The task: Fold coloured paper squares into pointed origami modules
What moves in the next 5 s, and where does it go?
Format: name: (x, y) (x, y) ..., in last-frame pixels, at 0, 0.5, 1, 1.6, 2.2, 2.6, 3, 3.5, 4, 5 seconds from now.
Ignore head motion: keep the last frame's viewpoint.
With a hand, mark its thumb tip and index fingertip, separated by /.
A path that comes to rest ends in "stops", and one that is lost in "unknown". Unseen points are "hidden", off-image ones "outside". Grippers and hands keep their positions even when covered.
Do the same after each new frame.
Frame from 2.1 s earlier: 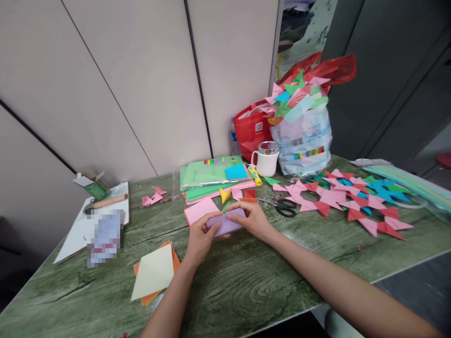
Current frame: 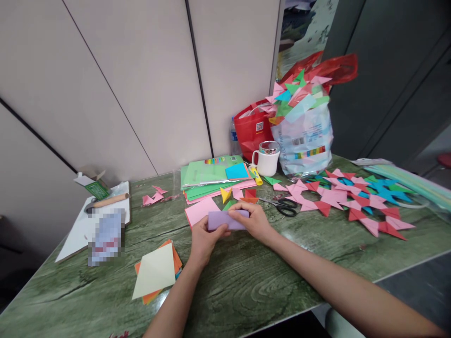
right hand: (230, 212)/(229, 214) (231, 210)/(231, 211) (230, 213)/(229, 214) (227, 224)/(227, 210) (228, 223)/(229, 212) (229, 219)/(230, 211) (229, 216)/(229, 210) (228, 218)/(231, 216) (227, 222)/(228, 214) (225, 221)/(226, 219)

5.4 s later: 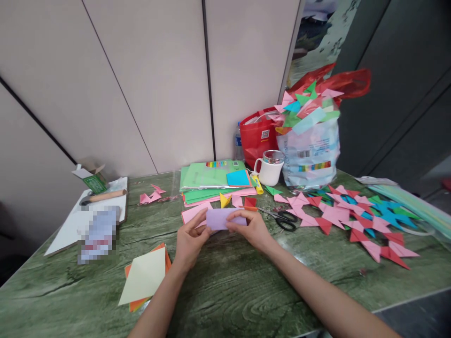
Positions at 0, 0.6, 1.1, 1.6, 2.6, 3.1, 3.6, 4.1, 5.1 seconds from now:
lilac paper square: (224, 219) (224, 213) (213, 221) (222, 220) stops
left hand: (215, 229)/(208, 209) (212, 221)/(206, 209) (213, 224)/(202, 205) (211, 228)/(211, 210) (220, 229)/(196, 203) (219, 229)/(217, 221) (221, 230)/(216, 222) (219, 228)/(218, 225) (218, 227)/(215, 232)
right hand: (225, 226)/(227, 222) (231, 219)/(228, 212) (218, 242)/(216, 215) (230, 215)/(225, 215) (220, 240)/(219, 222) (223, 227)/(222, 225) (220, 236)/(222, 229) (221, 234)/(223, 227) (222, 235)/(223, 222)

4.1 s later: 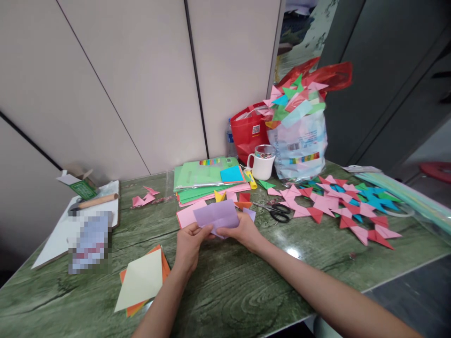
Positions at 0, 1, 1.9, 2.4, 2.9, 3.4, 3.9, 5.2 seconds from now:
lilac paper square: (217, 218) (216, 218) (214, 216) (202, 213) (214, 220) (209, 214) (214, 209) (215, 209)
left hand: (214, 226)/(213, 223) (213, 225)/(211, 230) (213, 225)/(210, 222) (202, 220)/(198, 220) (206, 220)/(198, 204) (205, 223)/(203, 208) (210, 225)/(209, 210) (216, 230)/(213, 214)
right hand: (217, 232)/(218, 225) (217, 232)/(219, 220) (219, 231)/(222, 211) (224, 223)/(228, 212) (223, 223)/(215, 216) (224, 230)/(212, 225) (218, 224)/(221, 224) (219, 225)/(217, 221)

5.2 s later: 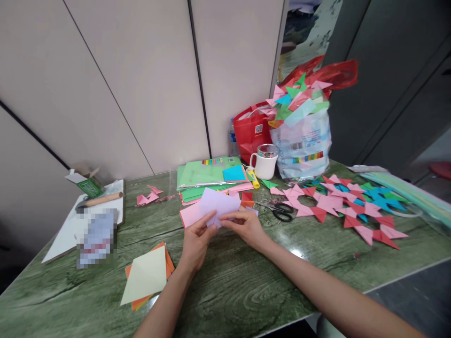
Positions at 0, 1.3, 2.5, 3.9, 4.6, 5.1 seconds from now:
left hand: (218, 227)/(215, 212) (221, 228)/(221, 218) (212, 226)/(211, 214) (209, 222)/(206, 206) (222, 230)/(216, 208) (223, 231)/(216, 209)
right hand: (221, 222)/(219, 219) (220, 228)/(221, 222) (235, 210)/(231, 209) (218, 237)/(217, 230) (221, 225)/(230, 217) (221, 223)/(229, 217)

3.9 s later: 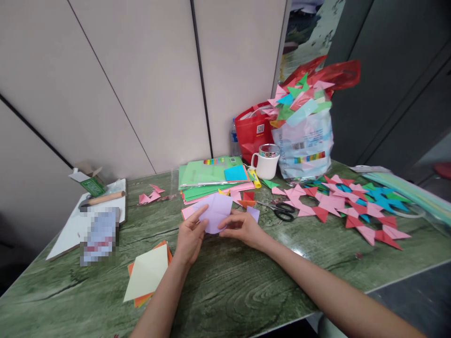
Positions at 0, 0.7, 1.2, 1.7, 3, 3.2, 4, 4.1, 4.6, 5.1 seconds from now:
lilac paper square: (215, 212) (221, 210) (221, 210) (221, 210) (220, 210) (220, 211) (224, 219) (226, 224) (216, 222) (215, 220)
left hand: (210, 220)/(208, 205) (223, 228)/(218, 207) (225, 229)/(218, 208) (226, 229)/(219, 209) (223, 229)/(218, 211) (223, 229)/(217, 211) (218, 232)/(219, 218) (217, 232)/(220, 220) (211, 220)/(210, 209) (210, 220)/(209, 207)
right hand: (220, 236)/(219, 229) (222, 224)/(232, 216) (223, 222)/(231, 216) (223, 222)/(230, 219) (221, 225)/(223, 222) (223, 226)/(223, 220) (235, 204)/(233, 202) (230, 210)/(229, 207) (230, 216)/(220, 213) (222, 237)/(219, 226)

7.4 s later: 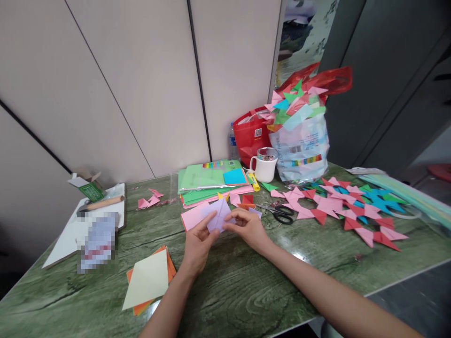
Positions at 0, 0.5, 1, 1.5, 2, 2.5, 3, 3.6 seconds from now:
lilac paper square: (219, 215) (218, 216) (215, 216) (218, 225) (222, 228) (221, 234) (220, 223) (219, 220)
left hand: (222, 231)/(216, 212) (219, 230)/(212, 211) (216, 228)/(211, 211) (212, 224)/(207, 211) (214, 224)/(213, 216) (215, 225)/(213, 222) (218, 225)/(215, 234) (216, 228)/(219, 219)
right hand: (223, 228)/(225, 222) (225, 225)/(224, 219) (226, 222)/(222, 217) (227, 220)/(224, 217) (226, 219)/(224, 215) (222, 237)/(217, 223) (225, 223)/(225, 217) (231, 221)/(225, 220)

